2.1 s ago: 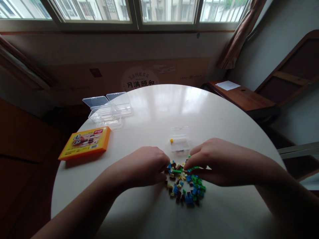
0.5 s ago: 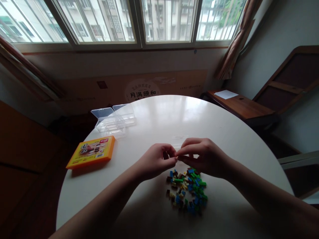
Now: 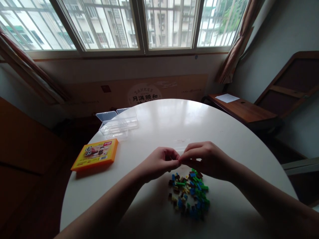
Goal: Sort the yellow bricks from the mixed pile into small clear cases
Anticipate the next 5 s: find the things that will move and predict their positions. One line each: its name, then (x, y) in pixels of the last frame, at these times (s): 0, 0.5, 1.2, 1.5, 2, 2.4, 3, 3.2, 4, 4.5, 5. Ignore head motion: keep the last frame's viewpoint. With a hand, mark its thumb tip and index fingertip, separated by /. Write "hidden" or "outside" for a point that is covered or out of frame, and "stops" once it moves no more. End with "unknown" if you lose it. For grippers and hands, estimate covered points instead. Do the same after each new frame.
small clear plastic case: (179, 148) (179, 148) (179, 148) (179, 148) (179, 155) (179, 154) stops
tiny yellow brick: hidden (181, 158) (182, 159) (181, 158) (179, 156) (178, 154) (176, 154) (176, 154) (176, 154) hidden hidden
left hand: (184, 166)/(181, 165) (186, 162)/(182, 163) (184, 161)/(181, 160) (173, 156)/(172, 152) (174, 160)/(176, 150) (175, 159)/(176, 149) (175, 159)/(176, 148) (175, 159)/(176, 148) (176, 160)/(176, 149) (176, 160)/(176, 149) (176, 160)/(174, 154)
right hand: (184, 165)/(179, 165) (185, 162)/(180, 162) (187, 161)/(185, 162) (186, 154)/(184, 157) (182, 154)/(178, 156) stops

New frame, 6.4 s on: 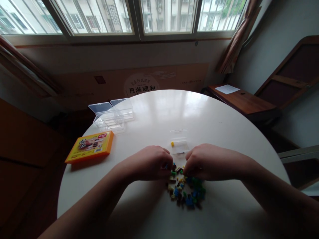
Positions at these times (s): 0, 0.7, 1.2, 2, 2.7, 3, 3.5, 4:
left hand: (169, 173)/(167, 174) (174, 180)/(178, 184) (174, 178)/(174, 182) (172, 166)/(174, 170) (165, 154)/(168, 155) (166, 153)/(169, 154) (166, 150)/(168, 151) (165, 148)/(167, 150)
right hand: (196, 174)/(192, 182) (203, 179)/(198, 186) (190, 164)/(186, 169) (187, 162)/(182, 167) (187, 162)/(182, 165) (187, 162)/(181, 166) (187, 164)/(182, 170) (188, 164)/(182, 170)

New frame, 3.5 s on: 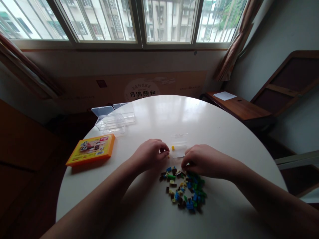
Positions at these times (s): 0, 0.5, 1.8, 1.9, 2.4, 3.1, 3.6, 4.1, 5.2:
left hand: (167, 154)/(169, 155) (167, 152)/(168, 154) (166, 154)/(169, 155) (166, 154)/(169, 155) (167, 155)/(169, 156) (167, 156)/(168, 158) (174, 157)/(169, 146) (174, 157)/(169, 148) (173, 157)/(169, 149)
right hand: (188, 168)/(183, 174) (188, 168)/(183, 174) (190, 170)/(187, 177) (189, 169)/(186, 175) (181, 148)/(179, 150) (183, 148)/(177, 148) (183, 149)/(177, 151) stops

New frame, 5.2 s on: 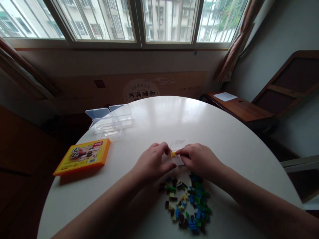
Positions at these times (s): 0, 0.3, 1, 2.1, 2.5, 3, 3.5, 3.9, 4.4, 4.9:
left hand: (174, 165)/(169, 156) (174, 166)/(169, 156) (174, 165)/(169, 156) (172, 165)/(176, 166) (168, 164)/(171, 161) (176, 165)/(172, 157) stops
right hand: (181, 156)/(175, 157) (181, 156)/(175, 156) (184, 156)/(173, 156) (190, 148)/(186, 132) (185, 147)/(189, 154) stops

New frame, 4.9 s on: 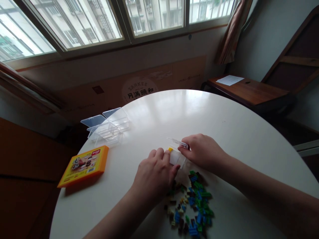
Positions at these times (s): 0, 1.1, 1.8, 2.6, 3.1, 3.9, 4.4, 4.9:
left hand: (177, 164)/(170, 156) (180, 174)/(173, 167) (161, 167)/(165, 169) (162, 168)/(165, 171) (159, 163)/(162, 165) (159, 162)/(161, 164) (158, 162)/(161, 163) (161, 161)/(163, 162)
right hand: (181, 146)/(188, 153) (179, 146)/(174, 134) (200, 145)/(198, 109) (198, 194)/(198, 205) (194, 201)/(192, 211) (192, 202)/(190, 210) (185, 198)/(185, 205) (179, 163)/(177, 165)

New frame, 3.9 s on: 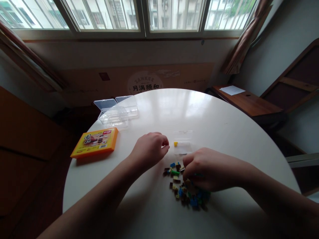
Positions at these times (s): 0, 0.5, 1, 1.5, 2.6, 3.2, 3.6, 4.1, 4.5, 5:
left hand: (167, 147)/(168, 149) (167, 146)/(168, 148) (169, 145)/(170, 148) (178, 144)/(179, 147) (177, 150)/(169, 145) (176, 151)/(173, 146) stops
right hand: (195, 180)/(192, 186) (189, 177)/(188, 182) (186, 149)/(183, 151) (185, 145)/(183, 148) (191, 147)/(182, 149) (185, 146)/(177, 147) stops

